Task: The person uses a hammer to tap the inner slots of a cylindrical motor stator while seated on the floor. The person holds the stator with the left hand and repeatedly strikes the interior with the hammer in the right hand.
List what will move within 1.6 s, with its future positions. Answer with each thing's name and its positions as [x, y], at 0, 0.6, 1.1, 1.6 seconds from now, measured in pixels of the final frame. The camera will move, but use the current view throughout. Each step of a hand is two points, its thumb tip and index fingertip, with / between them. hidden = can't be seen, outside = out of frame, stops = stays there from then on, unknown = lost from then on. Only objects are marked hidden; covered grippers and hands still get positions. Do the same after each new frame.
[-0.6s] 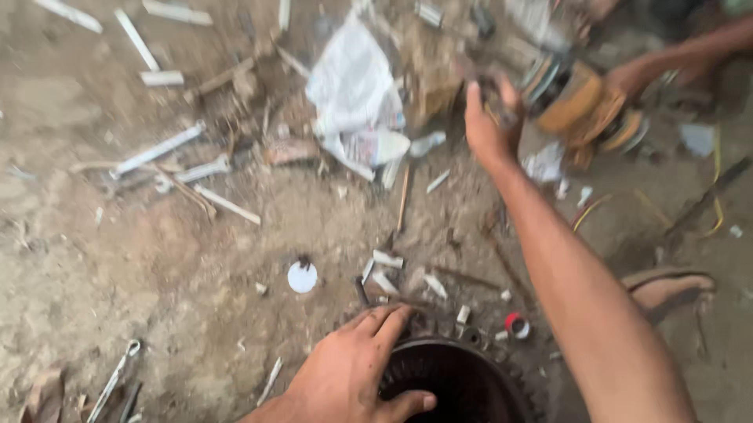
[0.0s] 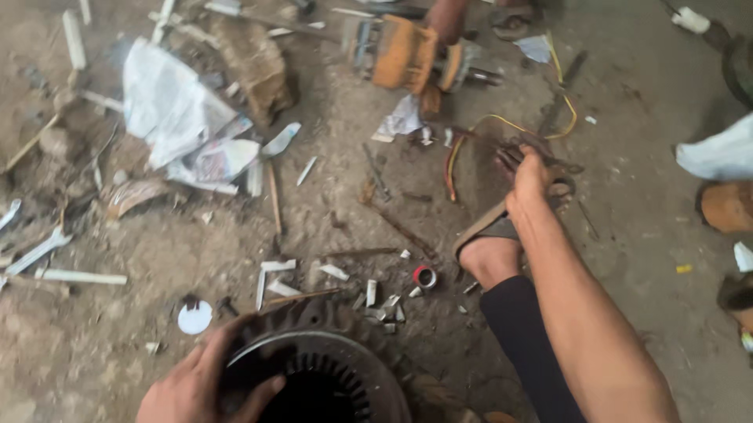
dark cylindrical motor stator: [312, 374] [325, 379] outside outside
long rusty metal hand tool: [515, 155] [573, 139] outside outside
left hand: [272, 394]/[243, 327] [288, 392]/[255, 333] outside/[233, 420] outside/[233, 386]
right hand: [527, 144]/[522, 138] [589, 129]/[595, 120] outside outside

